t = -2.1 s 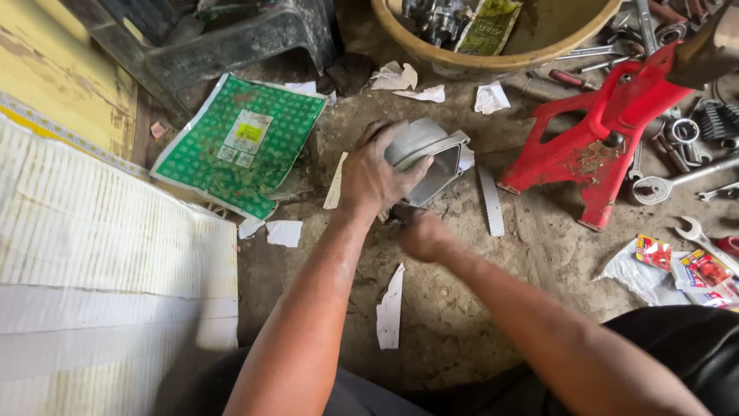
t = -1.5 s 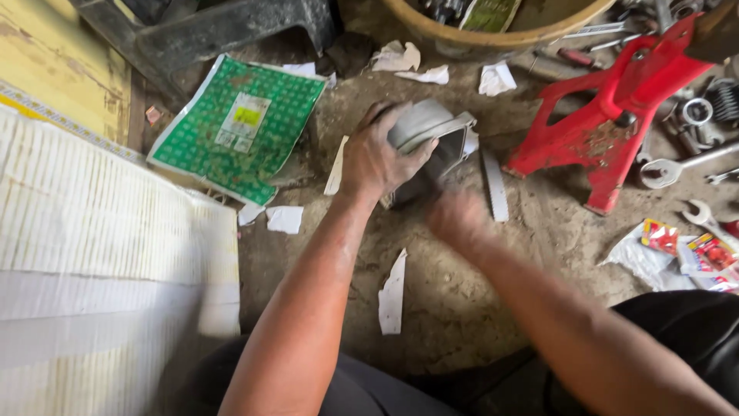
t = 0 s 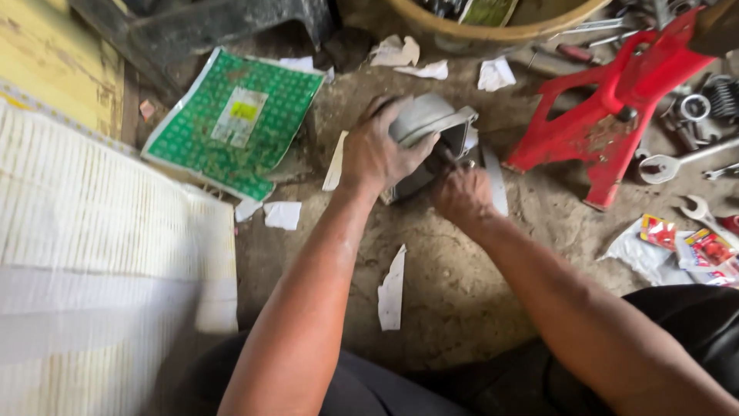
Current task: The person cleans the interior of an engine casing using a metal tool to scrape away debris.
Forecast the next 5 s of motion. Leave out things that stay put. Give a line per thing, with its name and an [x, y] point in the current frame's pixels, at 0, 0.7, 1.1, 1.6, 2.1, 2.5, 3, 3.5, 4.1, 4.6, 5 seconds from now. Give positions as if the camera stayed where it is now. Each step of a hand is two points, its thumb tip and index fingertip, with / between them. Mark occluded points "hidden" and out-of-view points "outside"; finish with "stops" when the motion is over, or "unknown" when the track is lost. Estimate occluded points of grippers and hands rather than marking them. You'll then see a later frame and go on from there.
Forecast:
small dark scraping tool: [445, 155] [445, 155] [411, 197] [407, 194] [408, 185] [403, 185] [411, 192] [425, 170] [441, 177] [429, 181] [410, 191]
right hand: [445, 197]/[446, 192] [456, 193]/[455, 191] [421, 219]/[413, 210] [413, 223]/[404, 200] [400, 208]/[398, 186] [396, 198]/[399, 191] [427, 231]/[407, 187] [418, 199]/[422, 197] [454, 193]/[455, 189] [434, 208]/[435, 204] [419, 219]/[421, 225]

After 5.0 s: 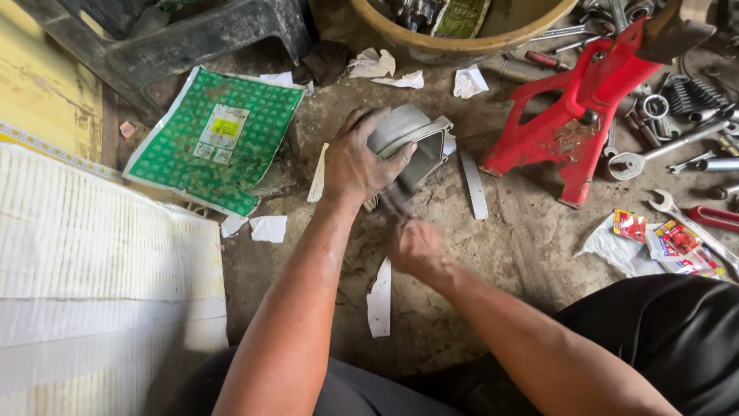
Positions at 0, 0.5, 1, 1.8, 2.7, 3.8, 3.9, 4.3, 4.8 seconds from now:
small dark scraping tool: [395, 202] [391, 206] [413, 187] [396, 211] [421, 185] [391, 204] [401, 201] [389, 208] [395, 208]
right hand: [405, 229]/[408, 235] [397, 226]/[386, 189] [420, 212]/[423, 186] [414, 238]/[415, 233] [422, 212]/[428, 218] [383, 237]/[386, 206] [407, 210]/[420, 226] [390, 226]/[403, 214] [405, 220]/[402, 222]

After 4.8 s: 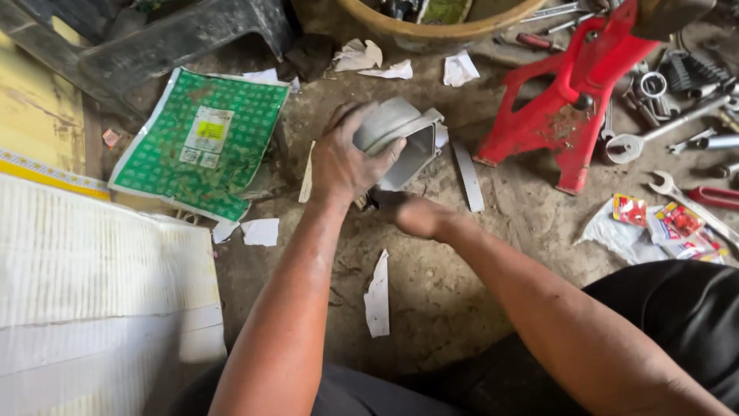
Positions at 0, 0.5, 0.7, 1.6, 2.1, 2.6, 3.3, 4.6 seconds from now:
small dark scraping tool: [385, 199] [382, 198] [375, 198] [401, 174] [377, 186] [377, 193] [381, 199] [384, 200]
right hand: [396, 211]/[393, 213] [377, 228]/[375, 218] [376, 221]/[370, 197] [400, 190]/[388, 182] [384, 204]/[372, 191] [397, 232]/[382, 198] [391, 227]/[388, 211] [384, 201]/[375, 173]

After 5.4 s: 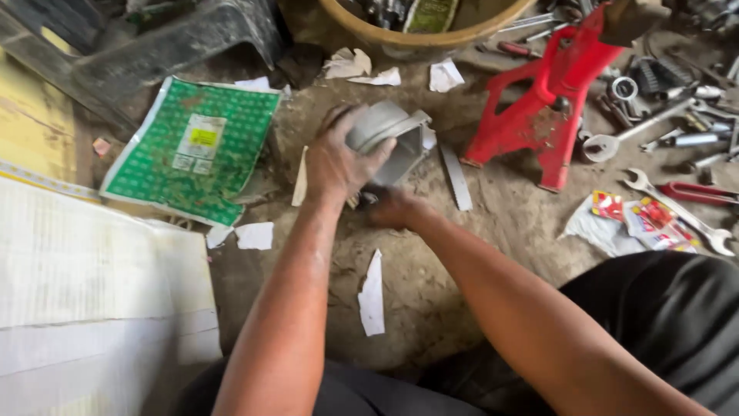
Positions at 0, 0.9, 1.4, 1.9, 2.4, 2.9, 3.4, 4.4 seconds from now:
small dark scraping tool: [368, 196] [379, 210] [371, 187] [372, 198] [379, 197] [417, 152] [377, 199] [381, 194]
right hand: [362, 225]/[366, 191] [356, 248]/[364, 195] [379, 217]/[363, 188] [367, 235]/[357, 192] [388, 233]/[381, 213] [431, 180]/[433, 177] [394, 212]/[405, 207] [377, 227]/[373, 205]

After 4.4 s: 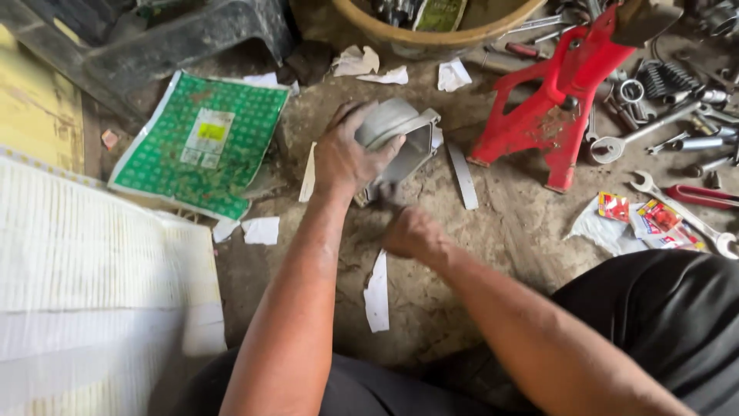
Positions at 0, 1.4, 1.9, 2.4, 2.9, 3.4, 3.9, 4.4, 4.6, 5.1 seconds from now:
small dark scraping tool: [388, 195] [410, 157] [393, 188] [393, 190] [398, 182] [401, 186] [402, 187] [394, 186] [394, 194] [398, 192]
right hand: [383, 228]/[379, 206] [395, 204]/[392, 164] [383, 214]/[390, 180] [387, 219]/[378, 192] [386, 202]/[397, 166] [388, 220]/[383, 180] [391, 209]/[396, 171] [394, 203]/[399, 192] [374, 211]/[378, 181] [396, 205]/[391, 188]

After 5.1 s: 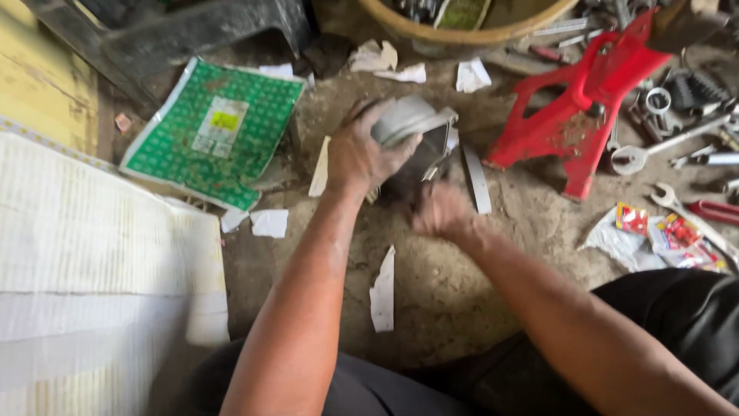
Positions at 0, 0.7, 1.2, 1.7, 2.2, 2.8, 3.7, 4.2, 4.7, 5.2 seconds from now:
small dark scraping tool: [410, 188] [415, 173] [400, 195] [420, 167] [400, 192] [421, 162] [429, 154] [397, 191] [426, 154] [421, 179]
right hand: [408, 201]/[404, 185] [413, 201]/[412, 157] [403, 213]/[414, 162] [411, 207]/[421, 151] [378, 227]/[397, 177] [395, 195]/[406, 152] [411, 199]/[420, 179] [388, 205]/[386, 177] [419, 191]/[416, 158] [408, 210]/[403, 170]

